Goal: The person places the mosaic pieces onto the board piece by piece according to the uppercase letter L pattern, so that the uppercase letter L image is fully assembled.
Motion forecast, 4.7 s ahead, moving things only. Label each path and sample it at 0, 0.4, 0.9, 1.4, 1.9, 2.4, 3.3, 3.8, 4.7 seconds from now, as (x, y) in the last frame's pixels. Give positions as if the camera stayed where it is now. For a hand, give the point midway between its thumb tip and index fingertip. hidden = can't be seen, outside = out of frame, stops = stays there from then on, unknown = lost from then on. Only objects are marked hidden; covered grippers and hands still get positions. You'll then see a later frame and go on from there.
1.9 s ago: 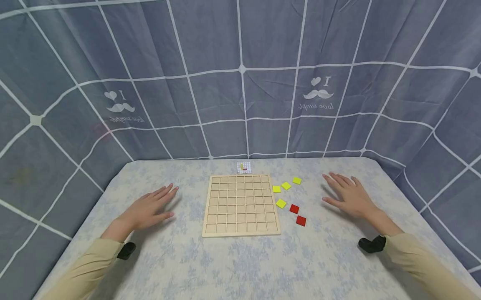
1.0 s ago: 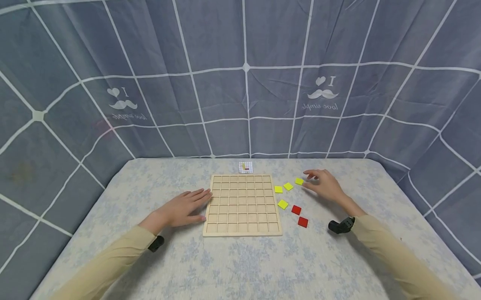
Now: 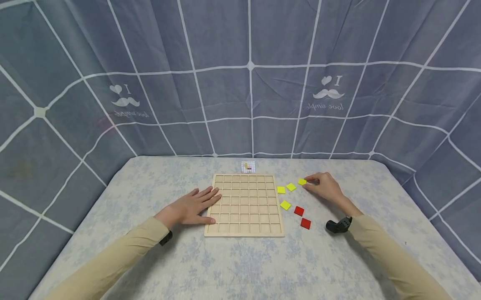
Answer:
yellow square tile: (302, 182) (302, 181) (303, 183) (298, 181) (283, 178) (260, 179) (238, 182) (236, 183) (235, 184)
right hand: (302, 183) (303, 183) (304, 185) (299, 183) (282, 181) (260, 181) (238, 184) stops

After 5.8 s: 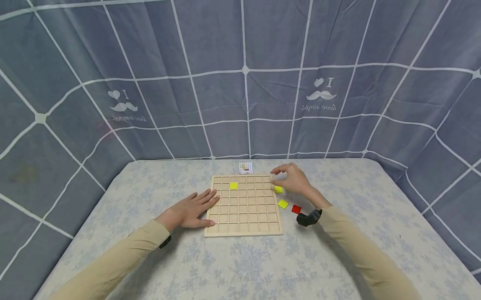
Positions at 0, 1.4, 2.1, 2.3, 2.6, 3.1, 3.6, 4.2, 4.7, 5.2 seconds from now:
yellow square tile: (287, 186) (287, 186) (288, 186) (288, 187) (288, 186) (286, 183) (270, 184) (245, 188) (234, 191) (233, 192)
right hand: (269, 178) (286, 186) (289, 189) (289, 189) (289, 189) (287, 185) (271, 187) (245, 190) (235, 192) (234, 194)

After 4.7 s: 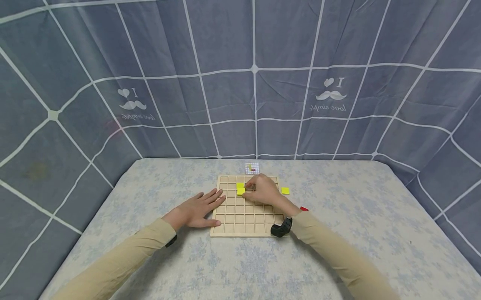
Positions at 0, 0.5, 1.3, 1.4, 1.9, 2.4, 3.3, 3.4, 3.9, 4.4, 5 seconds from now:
right hand: (241, 192) (240, 193) (240, 193) (241, 192) (255, 189) (274, 187) (286, 193) (286, 193) (286, 193) (287, 193) (279, 191)

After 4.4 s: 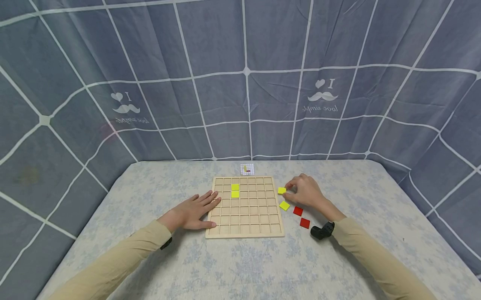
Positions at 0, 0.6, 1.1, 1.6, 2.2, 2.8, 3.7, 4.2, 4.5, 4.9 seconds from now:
yellow square tile: (282, 190) (273, 189) (254, 191) (238, 196) (235, 200) stops
right hand: (282, 193) (274, 192) (254, 193) (238, 198) (236, 202) (235, 203) (235, 203) (249, 191) (261, 189) (278, 195)

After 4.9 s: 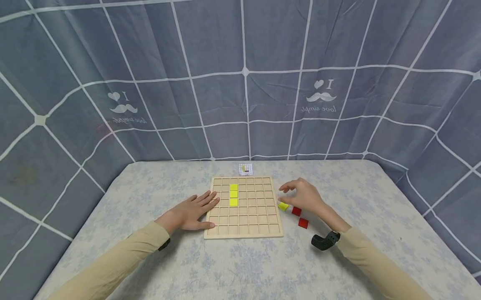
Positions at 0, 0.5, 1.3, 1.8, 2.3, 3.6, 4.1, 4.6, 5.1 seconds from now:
yellow square tile: (283, 206) (283, 206) (283, 205) (284, 203) (274, 201) (233, 209) stops
right hand: (277, 196) (282, 207) (284, 208) (285, 205) (275, 204) (234, 212) (233, 212) (234, 213) (243, 205)

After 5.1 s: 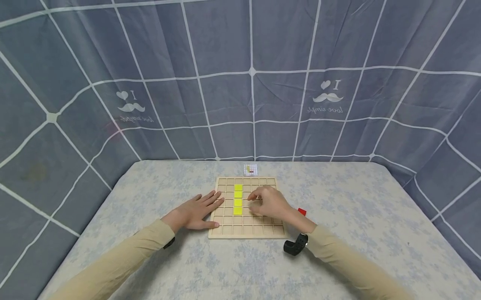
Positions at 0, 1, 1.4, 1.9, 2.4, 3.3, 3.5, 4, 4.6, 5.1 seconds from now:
red square tile: hidden (301, 213) (301, 213) (301, 212) (300, 210) (285, 204) (278, 201) (261, 199) (249, 207) (248, 210)
right hand: (247, 205) (293, 204) (298, 212) (301, 213) (301, 214) (287, 206) (280, 203) (262, 200) (249, 209) (248, 212)

